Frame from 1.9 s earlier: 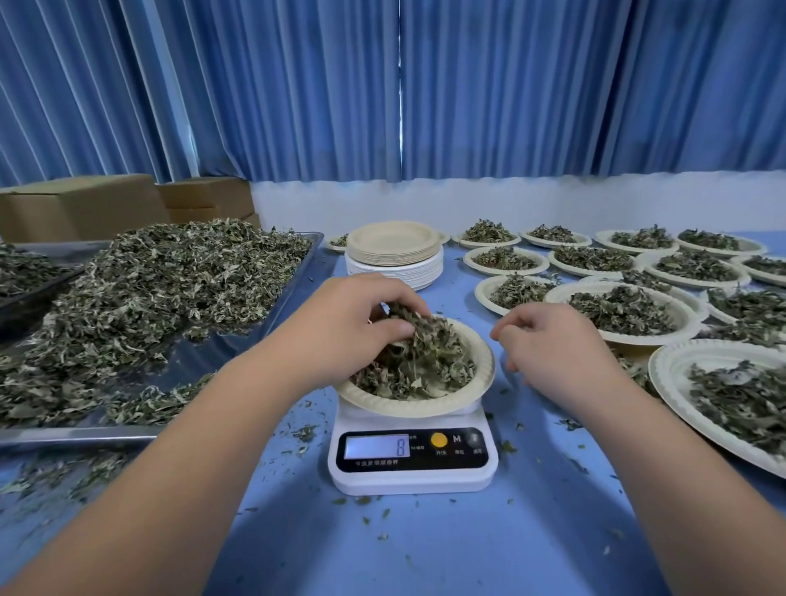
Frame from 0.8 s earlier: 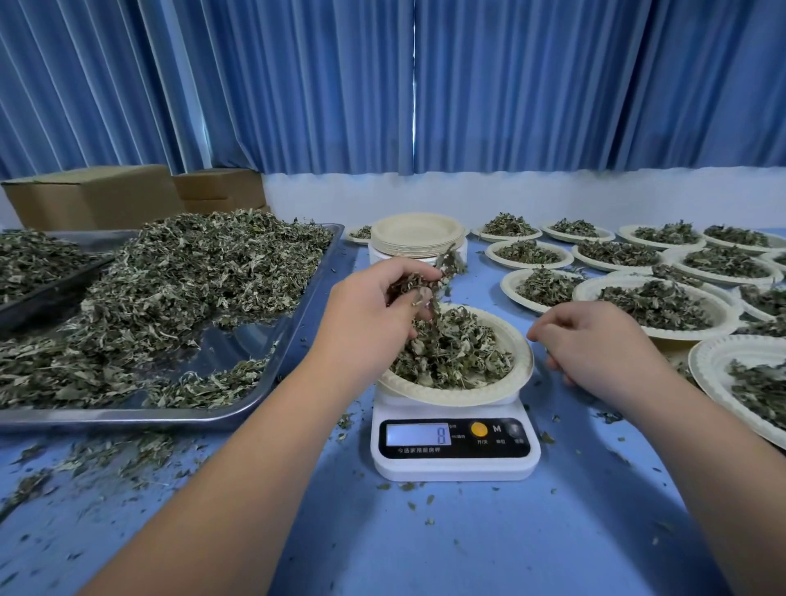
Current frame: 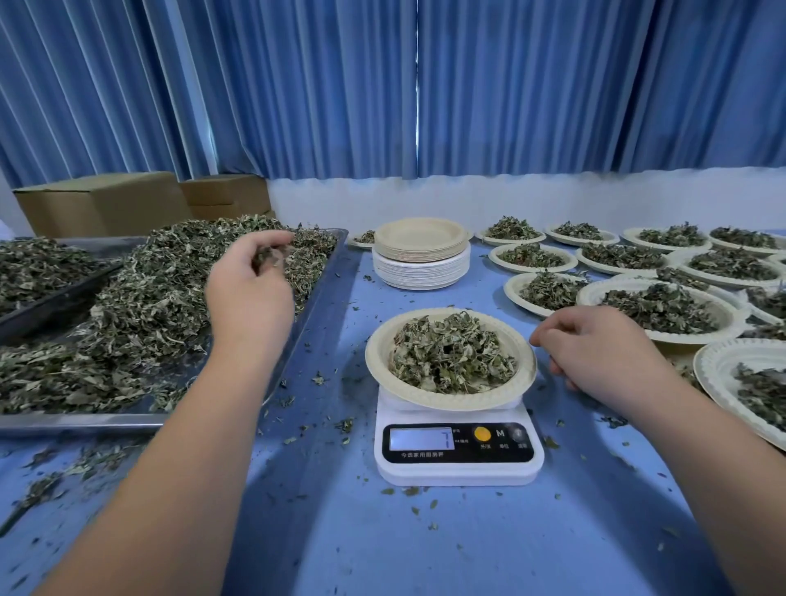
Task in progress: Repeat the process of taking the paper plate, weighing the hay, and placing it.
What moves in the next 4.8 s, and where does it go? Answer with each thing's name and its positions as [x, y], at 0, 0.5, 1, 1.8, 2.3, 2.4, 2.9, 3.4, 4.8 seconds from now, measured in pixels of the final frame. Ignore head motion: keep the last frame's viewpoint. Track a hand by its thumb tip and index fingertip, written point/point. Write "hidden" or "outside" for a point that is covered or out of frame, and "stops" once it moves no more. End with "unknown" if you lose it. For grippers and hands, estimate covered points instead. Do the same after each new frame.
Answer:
beige paper plate of hay: [451, 356] [451, 356] [452, 359] [499, 233] [586, 217] [599, 225] [589, 251] [592, 257] [592, 257]
left hand: [269, 258]/[291, 232] [304, 287]/[312, 278] [388, 302]/[384, 341] [399, 248]/[413, 240] [438, 240]/[459, 233] [446, 240]/[468, 234] [446, 233]/[467, 227] [442, 226]/[463, 219] [363, 312]/[375, 319]
right hand: [551, 336]/[530, 349] [547, 332]/[532, 347] [518, 332]/[520, 367] [566, 250]/[565, 253] [656, 222]/[647, 226] [667, 230]/[659, 233] [649, 251]/[642, 254] [640, 249]/[661, 255] [420, 248]/[427, 260]

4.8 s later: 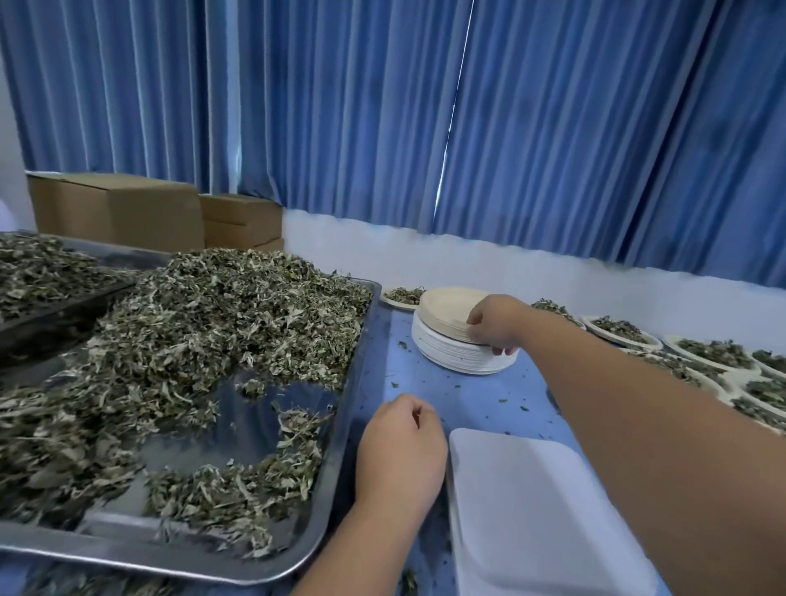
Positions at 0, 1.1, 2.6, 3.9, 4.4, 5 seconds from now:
beige paper plate: [462, 308] [466, 307] [482, 309] [547, 493] stops
left hand: [421, 404]/[433, 415] [423, 403]/[436, 419] [408, 378]/[429, 374] [426, 400]/[425, 418] [422, 400]/[423, 420] [301, 397]/[235, 406]
right hand: [478, 330]/[480, 342] [476, 319]/[475, 333] [536, 333]/[533, 322] [633, 433]/[623, 437] [633, 443]/[631, 458] [649, 433]/[646, 448]

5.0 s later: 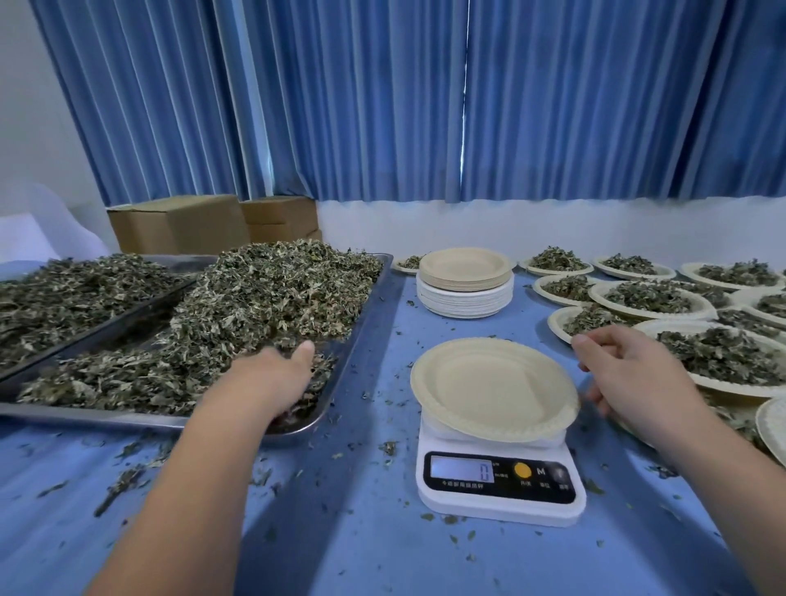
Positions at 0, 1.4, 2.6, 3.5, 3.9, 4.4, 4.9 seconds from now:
handful of dried leaves: [301, 387] [281, 414] [462, 324] [490, 385] stops
handful of dried leaves: hidden hidden hidden hidden [264, 381] [270, 390] [275, 399]
left hand: [307, 336]/[268, 351] [329, 409]/[288, 440] [495, 287]/[472, 331] [252, 364]/[234, 333] [279, 362]/[282, 364] [302, 335]/[289, 335] [318, 334]/[324, 358]
right hand: [573, 333]/[573, 346] [572, 340]/[568, 348] [579, 340]/[569, 361] [571, 341]/[560, 364] [571, 341]/[559, 362] [578, 339]/[565, 357] [576, 338]/[567, 360]

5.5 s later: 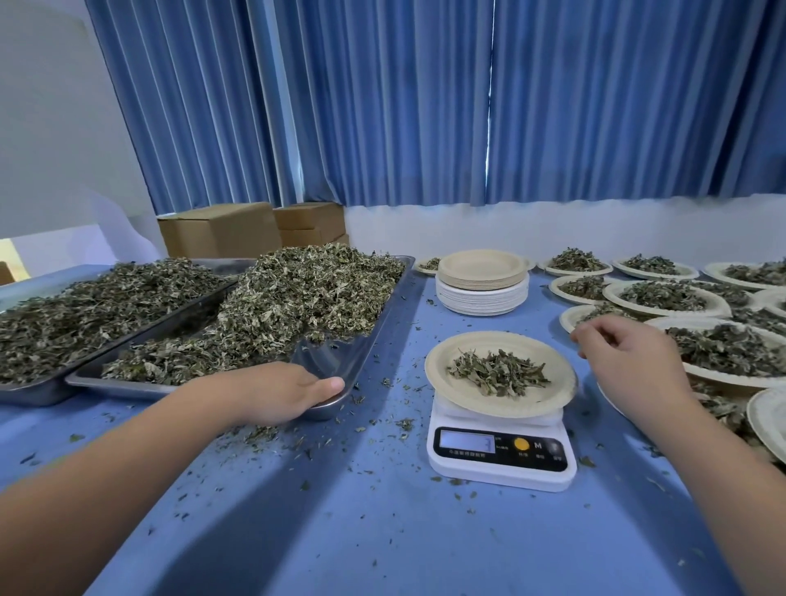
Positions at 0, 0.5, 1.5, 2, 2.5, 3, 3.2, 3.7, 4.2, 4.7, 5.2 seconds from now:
handful of dried leaves: [295, 396] [305, 378] [491, 359] [491, 359] hidden hidden hidden hidden hidden hidden hidden
small bunch of dried leaves: hidden hidden hidden hidden hidden [305, 339] [317, 347] [345, 331] [454, 290] [492, 367] hidden
left hand: [347, 379]/[325, 404] [339, 382]/[313, 402] [523, 306]/[520, 302] [363, 315]/[367, 319] [301, 333]/[298, 298] [285, 338]/[309, 333] [294, 347]/[326, 345] [354, 329]/[353, 331] [460, 292]/[472, 303] [496, 326]/[527, 307] [413, 380]/[424, 372]
right hand: [582, 327]/[571, 349] [584, 325]/[577, 350] [580, 324]/[572, 347] [578, 325]/[570, 348] [571, 322]/[568, 345] [565, 324]/[562, 348] [569, 324]/[563, 346] stops

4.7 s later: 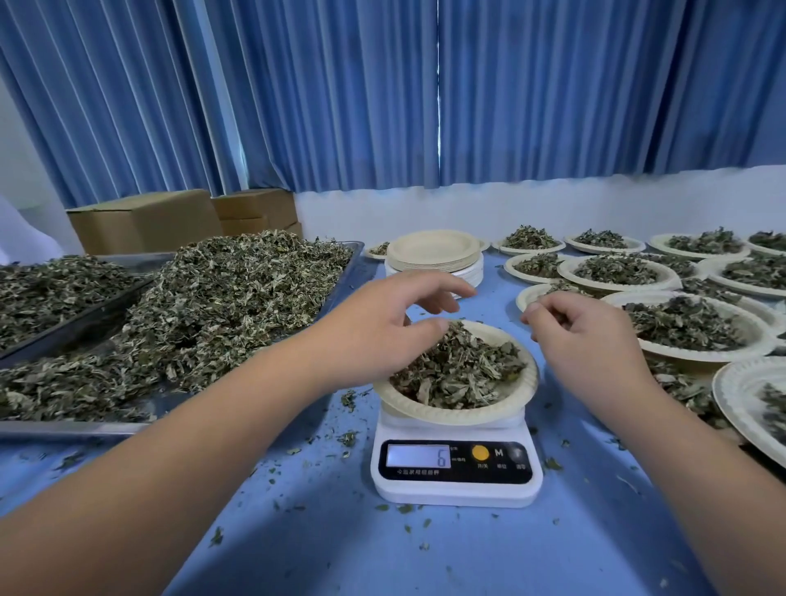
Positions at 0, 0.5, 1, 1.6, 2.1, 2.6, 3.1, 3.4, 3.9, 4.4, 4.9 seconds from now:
pinch of dried leaves: hidden hidden hidden hidden [454, 331] [455, 321] [344, 285] [259, 304] hidden hidden hidden
left hand: [445, 318]/[480, 292] [357, 385]/[371, 372] [348, 392]/[360, 394] [303, 305]/[308, 312] [459, 344]/[487, 329] [459, 322]/[479, 325] [342, 280]/[355, 265] [264, 305]/[272, 295] [276, 329]/[283, 316] [395, 352]/[406, 344] [430, 378]/[434, 362]

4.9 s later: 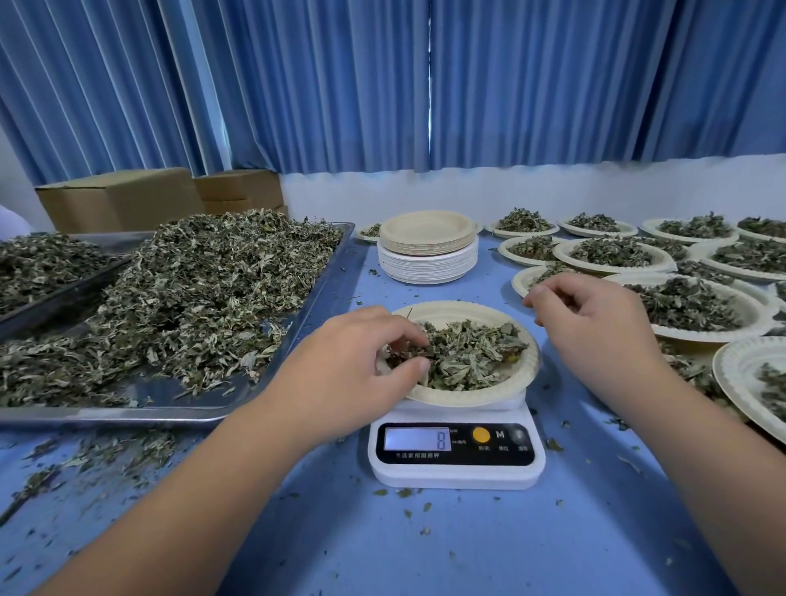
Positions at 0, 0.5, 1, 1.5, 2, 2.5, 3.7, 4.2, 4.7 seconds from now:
beige paper plate: [456, 353] [456, 353] [456, 353] [456, 353] [456, 353] [456, 353] [580, 255] outside outside
small pinch of dried leaves: [409, 355] [415, 353] [363, 305] hidden hidden hidden hidden hidden hidden
left hand: [430, 359]/[434, 343] [416, 350]/[428, 348] [353, 291]/[366, 289] [237, 302]/[246, 301] [297, 311]/[316, 316] [313, 307]/[331, 312] [478, 239]/[484, 224] [688, 207]/[693, 183] [659, 226]/[668, 209]
right hand: [539, 290]/[527, 310] [539, 288]/[530, 310] [541, 287]/[530, 310] [539, 286]/[530, 310] [469, 329]/[470, 326] [486, 306]/[489, 323] [675, 249]/[664, 267] outside outside

